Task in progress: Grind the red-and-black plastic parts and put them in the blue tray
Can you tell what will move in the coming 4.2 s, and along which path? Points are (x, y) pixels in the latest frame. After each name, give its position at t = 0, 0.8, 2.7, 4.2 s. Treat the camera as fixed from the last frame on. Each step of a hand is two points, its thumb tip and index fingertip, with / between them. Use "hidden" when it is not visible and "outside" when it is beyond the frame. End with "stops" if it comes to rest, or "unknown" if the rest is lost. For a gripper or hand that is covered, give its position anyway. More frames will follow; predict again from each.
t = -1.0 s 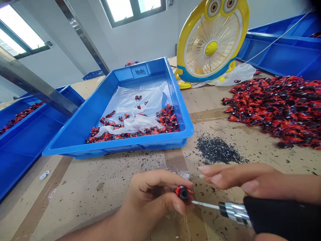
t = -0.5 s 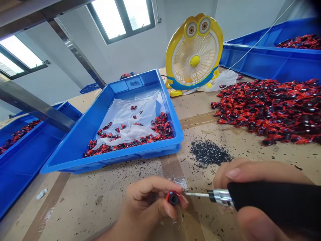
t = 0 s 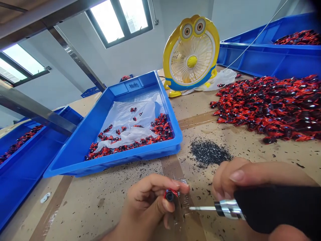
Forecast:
black-handled rotary grinder: (275, 210) (261, 190) hidden (264, 162)
red-and-black plastic part: (171, 195) (171, 193) (222, 108) hidden
left hand: (175, 198)/(176, 189) (183, 198)/(173, 190) (231, 113)/(229, 112) (149, 115)/(149, 114)

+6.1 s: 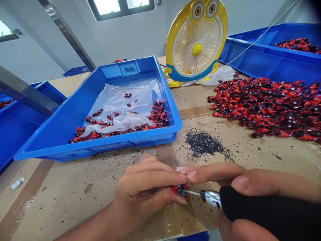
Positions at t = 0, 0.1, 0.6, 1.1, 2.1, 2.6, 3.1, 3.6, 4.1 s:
black-handled rotary grinder: (266, 213) (263, 214) (256, 215) (251, 216) (252, 217) (253, 217) (249, 213) (249, 211) (256, 213)
left hand: (191, 199)/(190, 185) (194, 203)/(191, 184) (195, 201)/(190, 186) (197, 203)/(191, 188) (198, 206)/(192, 189) (197, 206)/(191, 191) (195, 202)/(191, 188) (195, 202)/(191, 187) (197, 207)/(192, 191)

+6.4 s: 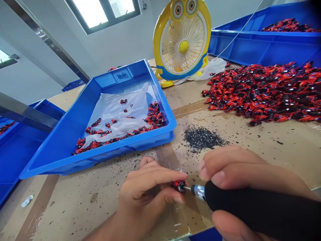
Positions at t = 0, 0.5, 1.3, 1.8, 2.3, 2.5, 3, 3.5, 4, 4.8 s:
black-handled rotary grinder: (253, 206) (281, 199) hidden hidden (266, 197) (259, 199) (259, 197) (293, 182) (266, 188) (259, 197)
red-and-black plastic part: (179, 185) (178, 185) (178, 188) (178, 187) (178, 182) (179, 184) (181, 187) (175, 180) (177, 182) (177, 186)
left hand: (191, 197)/(192, 181) (190, 197)/(192, 179) (190, 197)/(192, 181) (192, 197)/(190, 181) (190, 190)/(189, 178) (190, 189)/(190, 179) (191, 190)/(191, 181) (184, 184)/(183, 172) (188, 187)/(185, 176) (188, 195)/(188, 177)
right hand: (199, 226)/(219, 194) (280, 231)/(224, 177) (194, 218)/(216, 171) (178, 220)/(206, 167) (185, 202)/(209, 169) (200, 202)/(213, 185) (203, 198)/(214, 186) (217, 185)/(238, 165) (203, 200)/(214, 176) (204, 198)/(218, 185)

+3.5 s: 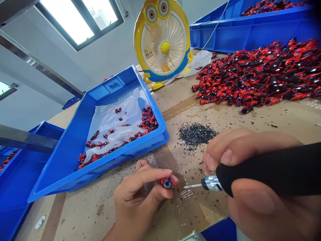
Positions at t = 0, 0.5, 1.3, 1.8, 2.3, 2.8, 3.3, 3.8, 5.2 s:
black-handled rotary grinder: (263, 173) (243, 182) (240, 191) (239, 192) (239, 194) (255, 191) (250, 194) (242, 193) (238, 197)
red-and-black plastic part: (168, 183) (169, 185) (170, 189) (171, 187) (170, 186) (168, 187) (170, 189) (171, 190) (171, 192)
left hand: (176, 186)/(174, 174) (178, 189)/(177, 177) (182, 196)/(179, 179) (181, 197)/(178, 179) (180, 193)/(181, 176) (179, 193)/(179, 178) (181, 197)/(180, 180) (183, 201)/(183, 183) (187, 202)/(185, 183)
right hand: (197, 185)/(217, 162) (189, 201)/(195, 176) (192, 198)/(200, 184) (190, 202)/(201, 183) (191, 192)/(196, 181) (208, 203)/(215, 178) (206, 205)/(209, 178) (206, 213)/(208, 184) (221, 209)/(215, 182)

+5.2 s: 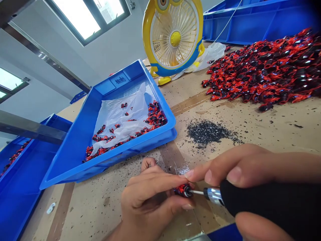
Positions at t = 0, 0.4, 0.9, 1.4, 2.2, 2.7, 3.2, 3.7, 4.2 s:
left hand: (202, 202)/(199, 182) (201, 205)/(197, 182) (200, 204)/(196, 184) (203, 205)/(196, 186) (198, 200)/(195, 185) (198, 199)/(200, 183) (196, 205)/(193, 185) (193, 199)/(190, 185) (197, 197)/(193, 186)
right hand: (249, 215)/(234, 183) (248, 225)/(239, 181) (241, 218)/(237, 177) (237, 217)/(234, 179) (195, 239)/(225, 178) unknown

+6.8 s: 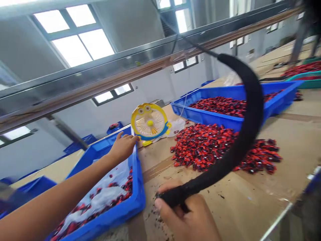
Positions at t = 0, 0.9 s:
black-handled rotary grinder: (183, 192) (166, 213)
left hand: (139, 148)/(138, 144) (131, 180)/(131, 176)
right hand: (160, 204)/(158, 199) (142, 222)/(143, 220)

